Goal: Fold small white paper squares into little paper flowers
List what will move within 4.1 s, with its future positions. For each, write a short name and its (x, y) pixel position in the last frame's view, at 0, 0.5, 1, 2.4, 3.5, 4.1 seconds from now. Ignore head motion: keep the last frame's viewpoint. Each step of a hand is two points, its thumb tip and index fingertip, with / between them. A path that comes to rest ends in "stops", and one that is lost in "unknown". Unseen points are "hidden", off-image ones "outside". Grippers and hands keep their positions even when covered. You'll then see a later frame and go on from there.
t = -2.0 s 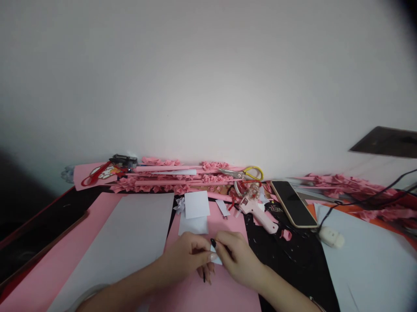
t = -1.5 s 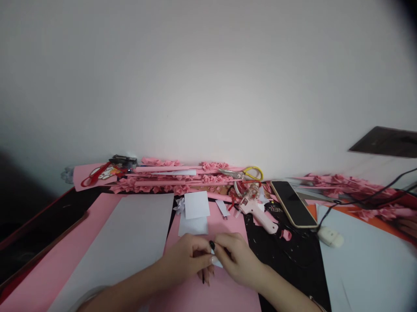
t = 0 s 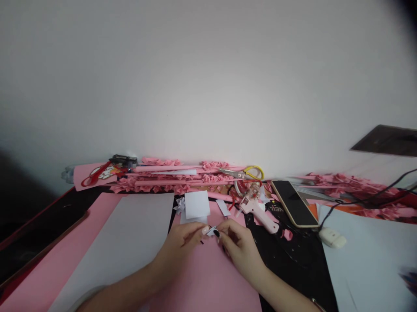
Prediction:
small folded white paper flower: (210, 231) (211, 231) (210, 233) (209, 238) (211, 239) (212, 243)
left hand: (207, 230)/(215, 236) (204, 231)/(211, 233) (205, 231)/(211, 236) (206, 239)/(208, 235) (211, 249)/(209, 251) (212, 250)/(208, 252)
right hand: (219, 233)/(217, 238) (219, 233)/(216, 238) (219, 232)/(217, 238) (216, 237)/(215, 245) (217, 238)/(218, 249) (219, 245)/(217, 255)

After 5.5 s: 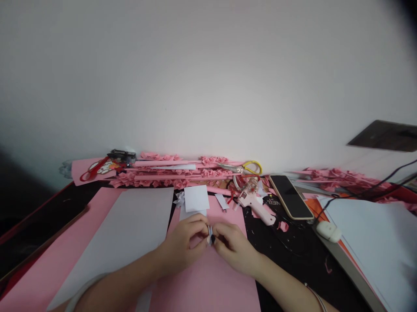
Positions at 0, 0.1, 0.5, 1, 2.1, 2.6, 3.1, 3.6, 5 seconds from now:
left hand: (204, 238)/(206, 245) (204, 238)/(205, 245) (202, 238)/(206, 243) (206, 235)/(201, 242) (208, 237)/(203, 245) (211, 233)/(207, 244) (213, 233)/(209, 246) (217, 240)/(211, 249) (212, 232)/(205, 244)
right hand: (219, 241)/(221, 246) (219, 241)/(221, 247) (220, 240)/(222, 246) (215, 238)/(216, 247) (211, 231)/(219, 243) (213, 230)/(219, 241) (214, 227)/(222, 242) (211, 233)/(220, 251) (217, 233)/(208, 234)

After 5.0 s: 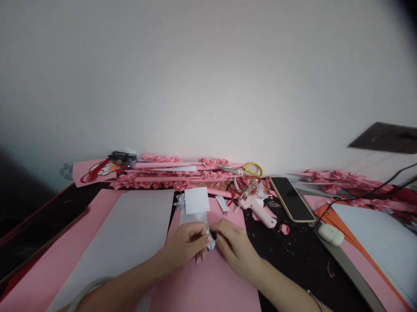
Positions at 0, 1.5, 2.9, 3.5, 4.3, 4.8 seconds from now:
left hand: (213, 235)/(205, 247) (214, 234)/(207, 248) (216, 244)/(204, 250) (216, 249)/(209, 253) (216, 238)/(206, 249) (216, 243)/(210, 255)
right hand: (217, 235)/(209, 237) (219, 234)/(219, 248) (216, 235)/(221, 251) (213, 237)/(218, 249) (215, 236)/(218, 252) (215, 238)/(219, 257)

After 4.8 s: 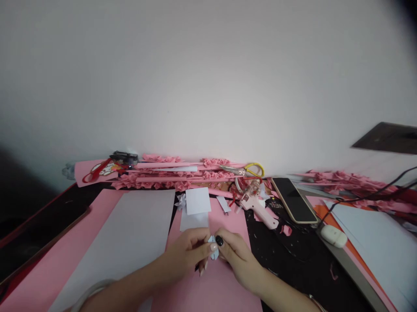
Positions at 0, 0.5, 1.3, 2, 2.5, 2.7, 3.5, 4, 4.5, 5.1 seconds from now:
left hand: (217, 244)/(211, 256) (216, 242)/(210, 255) (218, 242)/(208, 255) (220, 247)/(212, 258) (219, 248)/(213, 258) (218, 244)/(212, 254) (215, 249)/(211, 258) (217, 251)/(212, 262) (216, 248)/(210, 260) (214, 235)/(211, 271)
right hand: (217, 239)/(220, 258) (221, 236)/(213, 234) (219, 243)/(211, 243) (216, 245)/(220, 257) (218, 242)/(220, 259) (223, 239)/(220, 257) (219, 253)/(226, 263) (221, 252)/(225, 267) (217, 246)/(220, 263) (220, 241)/(228, 255)

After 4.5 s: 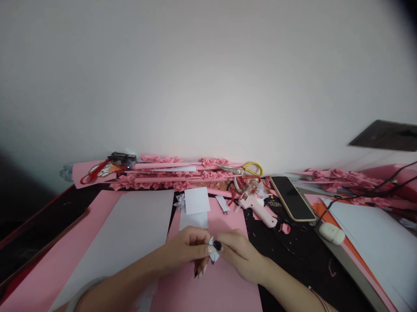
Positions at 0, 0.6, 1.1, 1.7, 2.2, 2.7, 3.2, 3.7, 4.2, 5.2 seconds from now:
small folded white paper flower: (213, 250) (214, 239) (213, 243) (212, 245) (212, 236) (212, 234) (210, 229) (209, 230) stops
left hand: (215, 247)/(209, 259) (212, 234)/(210, 270) (211, 240)/(209, 251) (216, 241)/(207, 253) (208, 238)/(206, 253) (203, 238)/(204, 251) (208, 227)/(207, 227) (210, 233)/(211, 222) (208, 229)/(212, 230) (212, 237)/(216, 228)
right hand: (216, 245)/(219, 262) (219, 240)/(227, 254) (219, 246)/(221, 259) (217, 246)/(217, 257) (219, 233)/(224, 249) (216, 230)/(220, 241) (218, 230)/(218, 241) (219, 234)/(217, 242) (217, 234)/(215, 244) (218, 234)/(220, 243)

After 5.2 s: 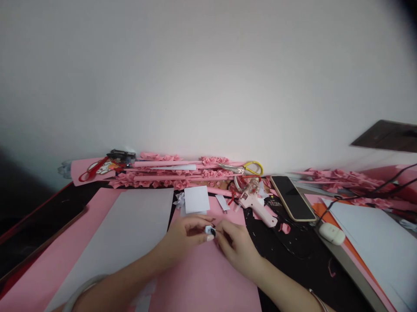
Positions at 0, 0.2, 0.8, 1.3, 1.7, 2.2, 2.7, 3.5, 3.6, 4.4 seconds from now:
left hand: (211, 236)/(215, 227) (210, 236)/(215, 231) (209, 228)/(213, 222) (213, 229)/(209, 228) (210, 227)/(214, 229) (211, 228)/(215, 230) (212, 228)/(212, 237) (208, 228)/(217, 225) (208, 228)/(214, 226) (215, 237)/(214, 235)
right hand: (218, 233)/(220, 242) (217, 233)/(220, 242) (219, 228)/(217, 233) (219, 234)/(212, 231) (219, 235)/(216, 230) (221, 234)/(214, 231) (221, 237)/(212, 232) (220, 236)/(212, 234) (221, 238)/(212, 234) (219, 242)/(213, 240)

